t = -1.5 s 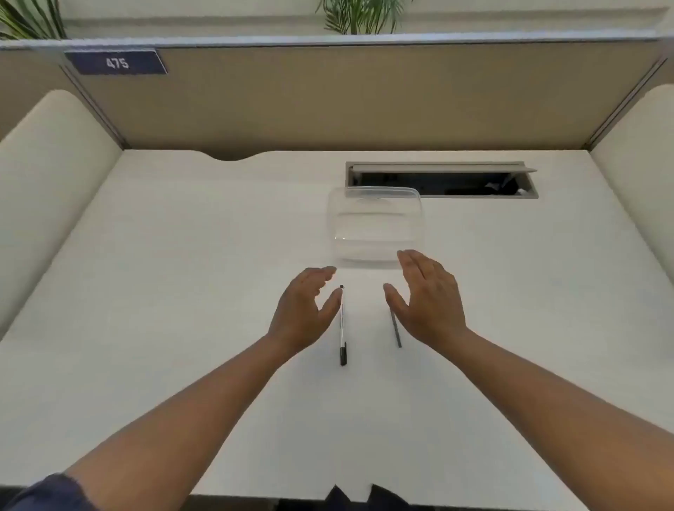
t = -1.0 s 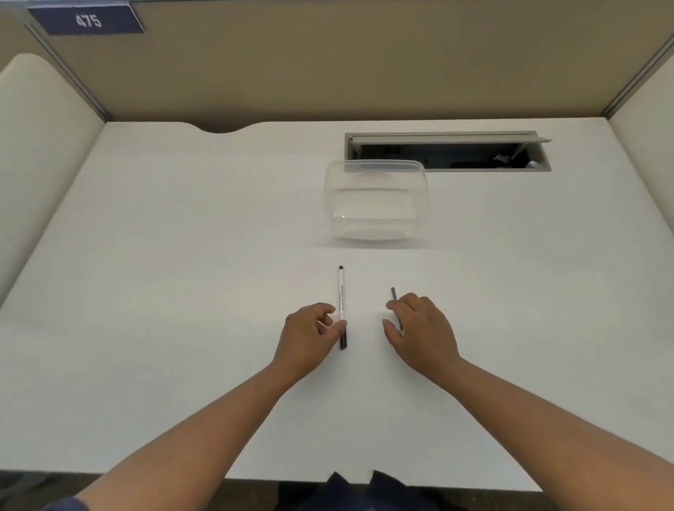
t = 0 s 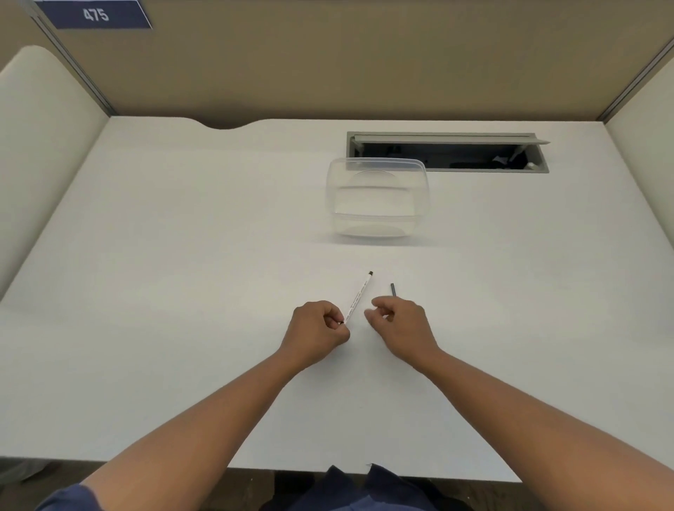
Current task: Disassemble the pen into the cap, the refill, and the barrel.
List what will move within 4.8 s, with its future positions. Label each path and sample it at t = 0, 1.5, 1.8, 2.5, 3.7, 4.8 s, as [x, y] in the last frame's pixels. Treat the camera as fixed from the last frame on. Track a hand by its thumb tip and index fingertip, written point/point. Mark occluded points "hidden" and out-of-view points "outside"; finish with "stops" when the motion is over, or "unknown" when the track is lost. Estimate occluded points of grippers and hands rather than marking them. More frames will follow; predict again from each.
white pen barrel with black cap: [354, 305] [344, 302] [341, 300] [343, 309] [337, 298] hidden
short black pen end piece: [371, 273] hidden [393, 306] hidden hidden hidden
left hand: [341, 331]/[342, 327] [371, 303]/[382, 295] [382, 304]/[383, 300] [384, 313]/[388, 316] [377, 301]/[382, 300] [380, 310]/[382, 329]
right hand: [371, 309]/[374, 307] [395, 304]/[395, 303] [395, 306]/[395, 308] [396, 322]/[404, 322] [388, 301]/[384, 319] [392, 316]/[391, 322]

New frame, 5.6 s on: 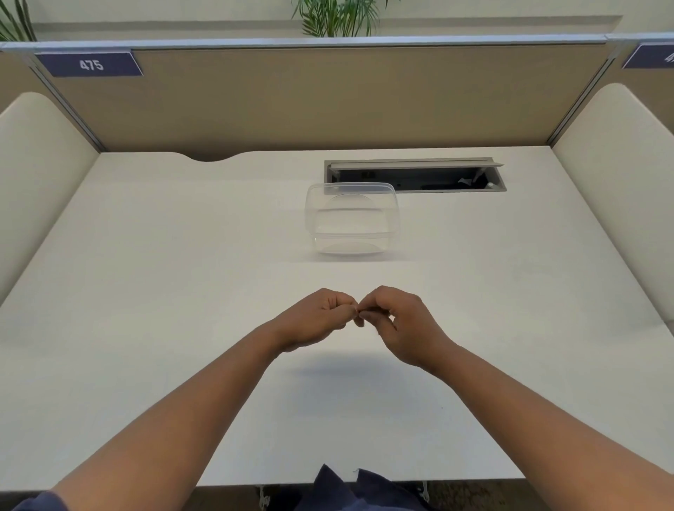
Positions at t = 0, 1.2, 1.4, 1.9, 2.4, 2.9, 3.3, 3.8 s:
left hand: [355, 308]/[361, 329] [362, 318]/[355, 336] [361, 319]/[356, 336] [364, 319]/[362, 337] [364, 331]/[364, 339] [368, 326]/[366, 328] [366, 330]/[360, 328] [363, 329]/[356, 326]
right hand: [368, 311]/[361, 316] [373, 318]/[371, 318] [373, 318]/[373, 318] [375, 321]/[376, 322] [379, 329]/[383, 328] [368, 316]/[376, 328] [373, 329]/[374, 330] [370, 324]/[371, 329]

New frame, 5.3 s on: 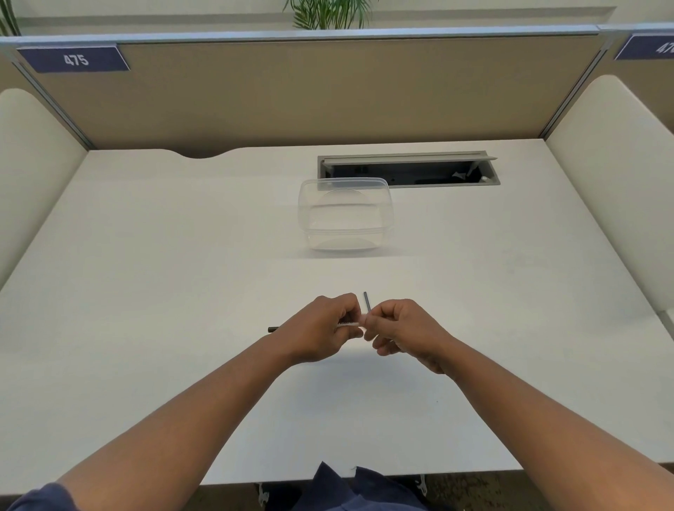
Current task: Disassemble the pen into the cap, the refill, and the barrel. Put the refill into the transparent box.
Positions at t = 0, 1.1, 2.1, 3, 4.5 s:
white pen barrel with black cap: [316, 327] [317, 329] [318, 321] [323, 311] [360, 287]
short black pen end piece: hidden hidden [379, 318] [401, 302] hidden
left hand: [359, 329]/[351, 325] [359, 330]/[356, 336] [360, 320]/[366, 318] [340, 281]/[340, 282] [328, 296]/[321, 290]
right hand: [361, 322]/[365, 330] [372, 330]/[371, 333] [386, 319]/[379, 319] [404, 314]/[406, 313] [365, 289]/[368, 282]

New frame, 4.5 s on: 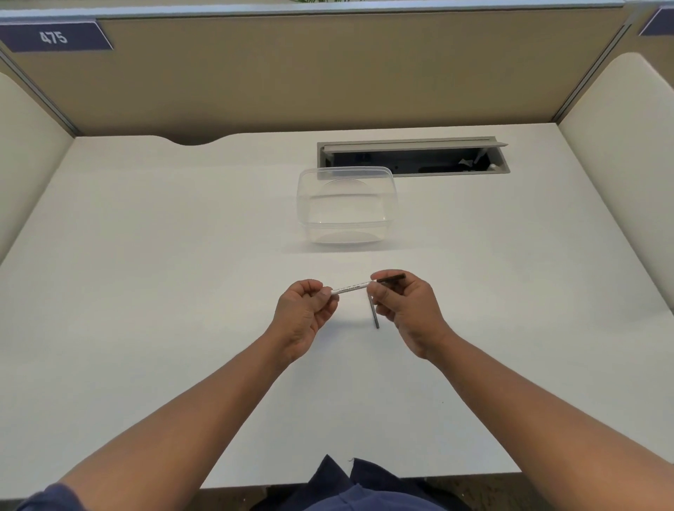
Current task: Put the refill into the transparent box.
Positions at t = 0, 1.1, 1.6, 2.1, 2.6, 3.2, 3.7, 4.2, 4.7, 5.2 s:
white pen barrel with black cap: [363, 286] [361, 287] [365, 282] [368, 279] [365, 287] [365, 284] [364, 283] [326, 273] [320, 285] [315, 297]
left hand: [329, 294]/[322, 288] [311, 352]/[318, 278] [310, 352]/[318, 277] [311, 351]/[318, 277] [310, 351]/[318, 277] [346, 327]/[338, 290] [354, 305]/[359, 305] [350, 302]/[347, 298] [353, 301]/[340, 319] [328, 302]/[346, 292]
right hand: [368, 289]/[372, 281] [358, 286]/[361, 288] [363, 289]/[364, 292] [365, 279]/[366, 282] [363, 288]/[363, 289] [362, 286]/[365, 288] [357, 289]/[363, 290] [358, 311]/[357, 299] [356, 308]/[366, 323] [359, 304]/[362, 309]

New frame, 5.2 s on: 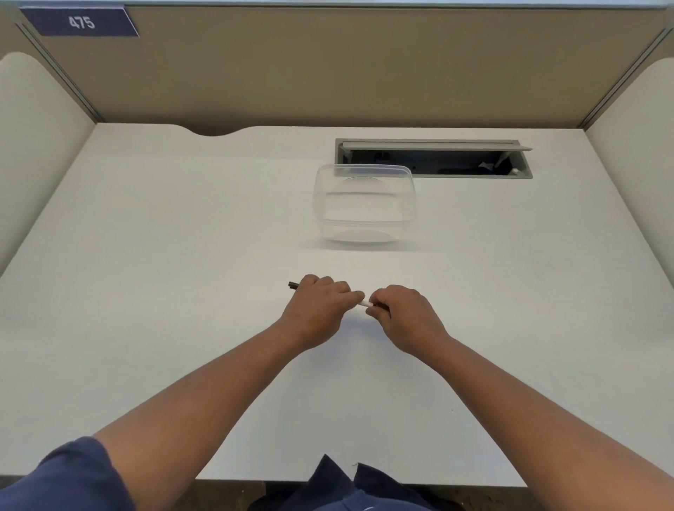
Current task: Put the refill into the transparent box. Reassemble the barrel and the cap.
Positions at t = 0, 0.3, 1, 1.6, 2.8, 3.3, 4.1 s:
white pen barrel with black cap: [327, 295] [318, 293] [319, 279] [320, 270] [314, 296] [310, 313] [325, 310]
thin dark pen refill: hidden [374, 297] [365, 208] [359, 217] stops
long blue pen refill: [383, 303] [383, 303] [383, 303] [383, 303] [383, 303] [382, 311] [382, 279]
left hand: [340, 300]/[359, 291] [327, 293]/[346, 285] [333, 279]/[347, 273] [334, 272]/[347, 263] [331, 295]/[344, 289] [329, 311]/[341, 302] [339, 304]/[354, 297]
right hand: [371, 305]/[374, 310] [386, 296]/[383, 301] [372, 204]/[369, 208] [372, 216]/[364, 219] [389, 301]/[392, 300] [392, 318]/[386, 318] [384, 282]/[387, 279]

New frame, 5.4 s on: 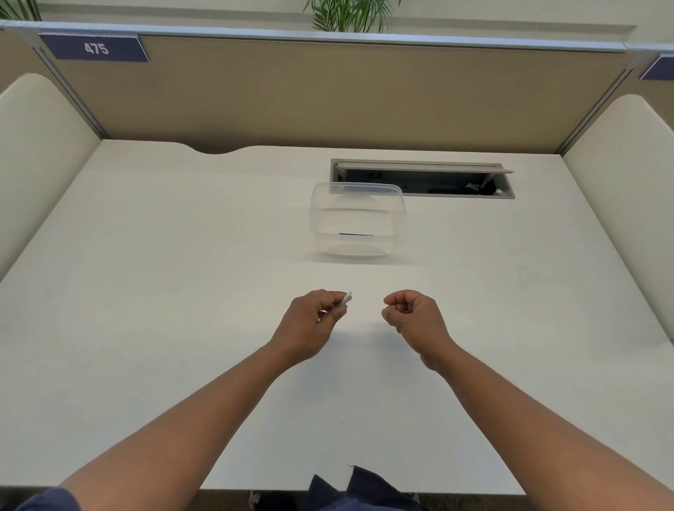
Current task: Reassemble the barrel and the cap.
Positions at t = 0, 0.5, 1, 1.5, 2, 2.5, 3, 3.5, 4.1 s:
short black pen end piece: hidden [409, 316] [405, 316] [372, 296] [367, 303] hidden hidden hidden hidden
left hand: [341, 307]/[351, 299] [342, 310]/[351, 304] [342, 312]/[351, 307] [343, 310]/[352, 303] [339, 313]/[351, 306] [349, 313]/[363, 305] [356, 309]/[355, 321] stops
right hand: [388, 314]/[387, 305] [407, 327]/[414, 319] [410, 327]/[413, 331] [381, 304]/[380, 302] [380, 307]/[373, 306] [372, 308]/[367, 309] [375, 305]/[375, 316] [375, 304]/[373, 315] [369, 305]/[369, 322]

